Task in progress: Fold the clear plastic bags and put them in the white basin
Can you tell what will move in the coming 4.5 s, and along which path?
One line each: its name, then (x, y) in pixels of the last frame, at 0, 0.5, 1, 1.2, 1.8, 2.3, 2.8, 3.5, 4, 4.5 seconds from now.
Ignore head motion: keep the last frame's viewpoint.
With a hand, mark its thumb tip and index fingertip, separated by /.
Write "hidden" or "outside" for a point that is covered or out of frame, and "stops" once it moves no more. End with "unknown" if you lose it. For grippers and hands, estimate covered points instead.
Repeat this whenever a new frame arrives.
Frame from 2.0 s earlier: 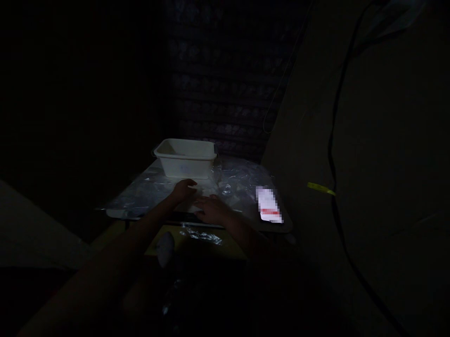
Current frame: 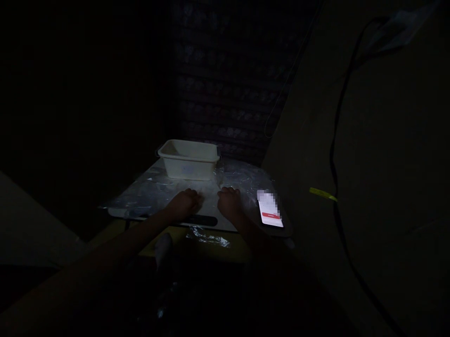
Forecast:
left hand: (201, 205)/(201, 202) (205, 212)/(209, 200) (228, 243)/(227, 211) (229, 263)/(232, 220) (223, 246)/(232, 226) (229, 242)/(229, 235) (227, 237)/(221, 238) (228, 250)/(225, 249) (227, 278)/(220, 278) (229, 249)/(237, 230)
right hand: (221, 201)/(218, 199) (246, 192)/(243, 194) unknown

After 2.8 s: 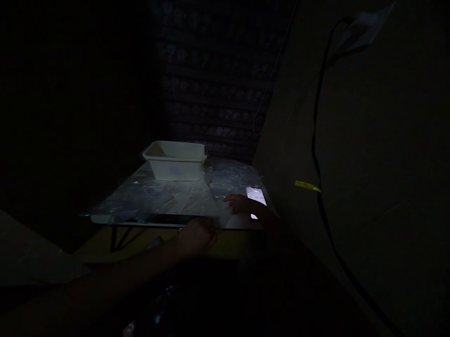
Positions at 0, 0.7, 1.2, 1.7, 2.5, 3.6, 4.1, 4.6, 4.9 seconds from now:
clear plastic bag: (203, 211) (202, 211) (202, 213) (203, 212) (204, 215) (206, 219) (206, 210) (206, 207) (206, 204)
left hand: (217, 234)/(212, 236) (219, 247)/(215, 247) (218, 275)/(212, 275) (219, 246)/(227, 227) (181, 235)/(201, 216) (192, 238)/(203, 223) (189, 223)/(196, 221) (188, 220)/(188, 224) (190, 214)/(188, 215)
right hand: (232, 212)/(224, 204) (224, 199)/(222, 201) (220, 203)/(215, 198) (225, 204)/(219, 204) (229, 210)/(219, 205) (223, 226)/(216, 225) (226, 220)/(221, 220) (229, 219)/(226, 220) (225, 215)/(224, 215)

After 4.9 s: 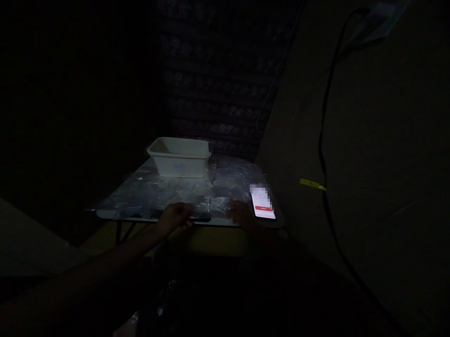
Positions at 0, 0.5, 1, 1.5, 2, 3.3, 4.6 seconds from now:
left hand: (194, 211)/(192, 212) (192, 212)/(188, 205) (201, 225)/(205, 225) (203, 227)/(208, 218) (198, 212)/(202, 197) (206, 209)/(204, 195) (207, 216)/(205, 218)
right hand: (228, 213)/(228, 212) (228, 214)/(228, 200) (231, 213)/(229, 212) (227, 218)/(224, 219) (228, 211)/(224, 208) (214, 206)/(216, 194) (219, 195)/(218, 186)

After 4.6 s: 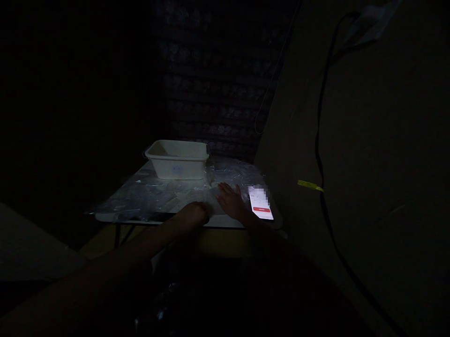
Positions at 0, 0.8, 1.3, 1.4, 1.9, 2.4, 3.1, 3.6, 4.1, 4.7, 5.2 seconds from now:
clear plastic bag: (208, 202) (199, 192) (202, 204) (203, 204) (204, 204) (203, 199) (204, 201) (203, 203) (204, 205) stops
left hand: (206, 218)/(204, 219) (185, 184)/(185, 184) (193, 198)/(195, 198) (193, 199)/(195, 198) (193, 197)/(196, 197) (190, 198)/(192, 197) (190, 199)/(192, 197) (202, 222)/(201, 200) (202, 222)/(198, 202) (198, 223)/(200, 203) (195, 198)/(193, 186)
right hand: (217, 197)/(216, 187) (231, 179)/(215, 188) (217, 198)/(214, 197) (216, 199)/(214, 197) (218, 196)/(217, 194) (220, 196)/(216, 191) (224, 196)/(219, 191) (193, 210)/(196, 197) (202, 212)/(207, 200) (217, 201)/(215, 198) (205, 204)/(207, 206)

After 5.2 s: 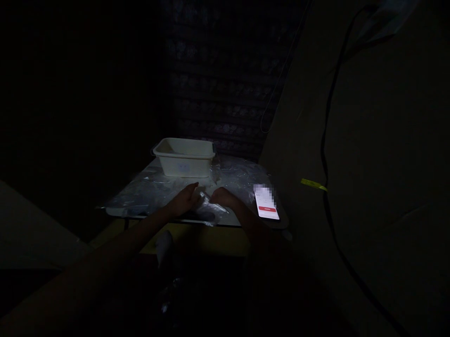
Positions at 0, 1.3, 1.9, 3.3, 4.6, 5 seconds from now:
clear plastic bag: (210, 206) (210, 196) (213, 202) (209, 198) (215, 191) (197, 166)
left hand: (201, 196)/(199, 184) (203, 193)/(206, 190) (217, 226)/(215, 197) (201, 190)/(202, 186) (190, 170)/(191, 160) (183, 186)/(186, 184)
right hand: (211, 202)/(212, 204) (220, 193)/(217, 190) (210, 206)/(211, 194) (218, 195)/(217, 197) (216, 186)/(218, 189) (198, 157)/(196, 158)

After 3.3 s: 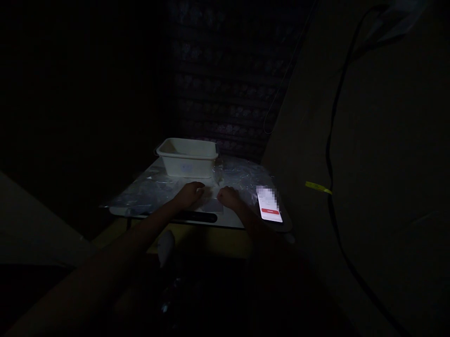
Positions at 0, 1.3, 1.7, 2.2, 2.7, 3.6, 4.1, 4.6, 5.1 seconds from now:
clear plastic bag: (211, 198) (217, 192) (200, 166) (201, 172) hidden hidden hidden hidden hidden
clear plastic bag: hidden hidden hidden hidden (229, 181) (230, 177) (227, 188) (221, 187) (224, 191)
left hand: (203, 190)/(204, 186) (192, 171)/(193, 160) (186, 186)/(188, 184) (188, 187)/(188, 188) (189, 178)/(190, 163) (211, 190)/(215, 177) (222, 190)/(222, 180) (210, 183)/(212, 182) (218, 187)/(216, 178)
right hand: (220, 196)/(219, 198) (219, 187)/(220, 190) (200, 157)/(199, 159) (200, 163)/(198, 162) (237, 166)/(232, 164) (234, 189)/(232, 190) (224, 186)/(222, 187) (230, 180)/(227, 178) (231, 182)/(227, 183)

